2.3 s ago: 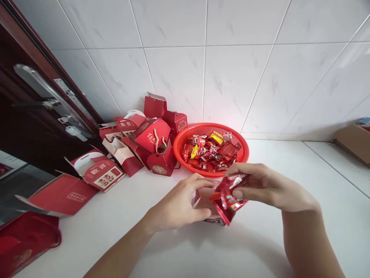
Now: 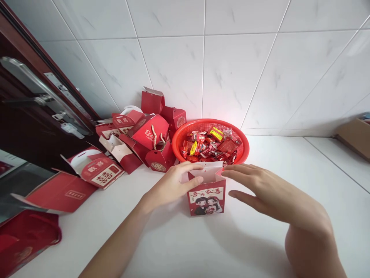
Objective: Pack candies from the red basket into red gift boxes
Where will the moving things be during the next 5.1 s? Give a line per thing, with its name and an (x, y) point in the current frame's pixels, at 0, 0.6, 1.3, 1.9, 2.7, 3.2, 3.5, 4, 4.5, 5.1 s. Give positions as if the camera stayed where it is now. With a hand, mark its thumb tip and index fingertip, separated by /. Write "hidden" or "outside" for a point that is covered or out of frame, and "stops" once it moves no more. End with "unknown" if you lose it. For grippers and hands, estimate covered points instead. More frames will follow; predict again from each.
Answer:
red gift bag with cartoon wedding couple: (206, 193) (204, 195) (198, 208) (201, 194) (353, 189) outside stops
red gift box with rope handles: (151, 131) (151, 131) (151, 131) (151, 131) (151, 131) (151, 131) (151, 131) (151, 131) (155, 132) (157, 137)
left hand: (205, 177)/(206, 168) (196, 173)/(200, 159) (191, 168)/(189, 164) (193, 166)/(195, 162) (175, 156)/(178, 154) (107, 138)/(109, 134) (118, 140)/(121, 137) (155, 151)/(160, 146) (162, 116)/(162, 117) (144, 118)/(149, 129)
right hand: (229, 189)/(220, 184) (220, 179)/(214, 160) (218, 172)/(212, 168) (215, 165)/(212, 169) (358, 164)/(352, 177) unknown

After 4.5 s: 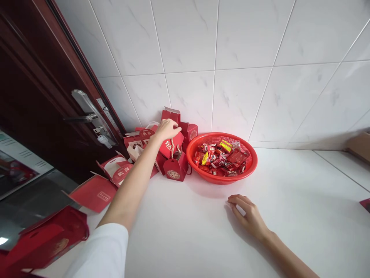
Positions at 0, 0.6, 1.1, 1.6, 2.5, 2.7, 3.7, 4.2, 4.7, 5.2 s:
red gift box with rope handles: (172, 143) (182, 145) (226, 202) (227, 205) (223, 201) stops
bunch of red and white wrapped candies: hidden hidden hidden hidden hidden hidden (232, 160) (253, 156) (254, 155) (238, 163)
left hand: (179, 129)/(178, 131) (178, 130)/(178, 139) (228, 222)/(228, 223) (216, 222)/(216, 216) (220, 161)/(222, 158) (220, 163)/(220, 159) (222, 157)/(228, 161) (218, 160)/(220, 154) (221, 150)/(213, 156) (230, 157)/(228, 159)
right hand: (232, 202)/(227, 205) (235, 200)/(230, 203) (241, 224)/(230, 208) (235, 221)/(233, 224) (246, 219)/(240, 204) (252, 213)/(246, 199) (236, 164)/(236, 163) (251, 154)/(255, 155) (253, 152)/(251, 156) (237, 164)/(234, 164)

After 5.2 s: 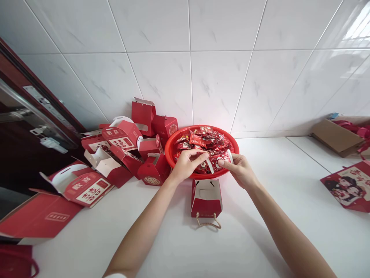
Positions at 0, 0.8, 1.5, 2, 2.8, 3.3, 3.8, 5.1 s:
bunch of red and white wrapped candies: (220, 161) (218, 156) (218, 154) (220, 153) (216, 157) (216, 157) (217, 157) (215, 160)
left hand: (211, 154)/(209, 156) (198, 160)/(202, 155) (194, 154)/(195, 157) (191, 146)/(190, 147) (189, 149)/(185, 141) (203, 148)/(206, 145) (203, 135)/(200, 142) (209, 154)/(207, 149)
right hand: (218, 162)/(216, 161) (224, 154)/(220, 154) (223, 150)/(220, 150) (224, 148)/(221, 149) (219, 153)/(218, 154) (219, 154)/(218, 157) (220, 153)/(218, 155) (215, 157)/(213, 159)

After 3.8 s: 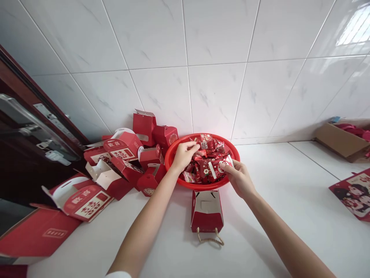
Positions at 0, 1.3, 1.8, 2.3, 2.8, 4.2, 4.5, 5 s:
left hand: (202, 144)/(199, 152) (208, 164)/(207, 159) (203, 144)/(204, 145) (209, 139)/(208, 142) (201, 152)/(199, 151) (180, 168)/(184, 166) (180, 173)/(186, 170) (191, 159)/(191, 159)
right hand: (219, 163)/(218, 165) (215, 167)/(213, 169) (215, 168)/(214, 169) (217, 171)/(213, 169) (217, 169)/(214, 167) (222, 163)/(221, 164) stops

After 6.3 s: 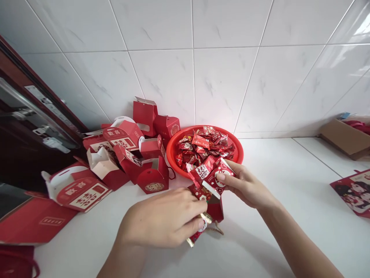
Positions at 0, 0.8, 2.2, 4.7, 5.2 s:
red gift box with rope handles: (213, 207) (212, 228) (220, 215) (233, 226) (228, 216)
bunch of red and white wrapped candies: (211, 176) (222, 220) (222, 218) (226, 219) (225, 215)
red candy packet with gold ends: (198, 230) (193, 254) (204, 238) hidden hidden
left hand: (203, 220)/(193, 229) (194, 252)/(188, 265) (203, 237)/(202, 245) unknown
right hand: (218, 173)/(210, 169) (223, 221)/(221, 229) (237, 213)/(229, 221) (235, 216)/(230, 220) (234, 215)/(233, 222)

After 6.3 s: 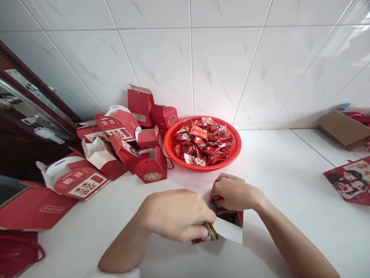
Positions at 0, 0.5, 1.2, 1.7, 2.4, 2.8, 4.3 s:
red gift box with rope handles: (227, 210) (227, 194) (227, 196) (226, 198) (225, 201) (221, 202) (220, 204)
bunch of red and white wrapped candies: (224, 212) (224, 198) (225, 197) (221, 204) (225, 203) (219, 204) (221, 208)
red candy packet with gold ends: (206, 233) (210, 227) (208, 230) (212, 230) (209, 233) (207, 232) (217, 192)
left hand: (203, 236)/(200, 243) (210, 228)/(205, 236) (206, 232)/(204, 239) (210, 232)/(206, 237) (206, 235)/(200, 241) (205, 233)/(199, 240) unknown
right hand: (224, 200)/(226, 206) (224, 192)/(226, 197) (224, 184)/(223, 189) (222, 196)/(227, 208) (230, 189)/(227, 194) (224, 192)/(221, 200) (224, 193)/(218, 194)

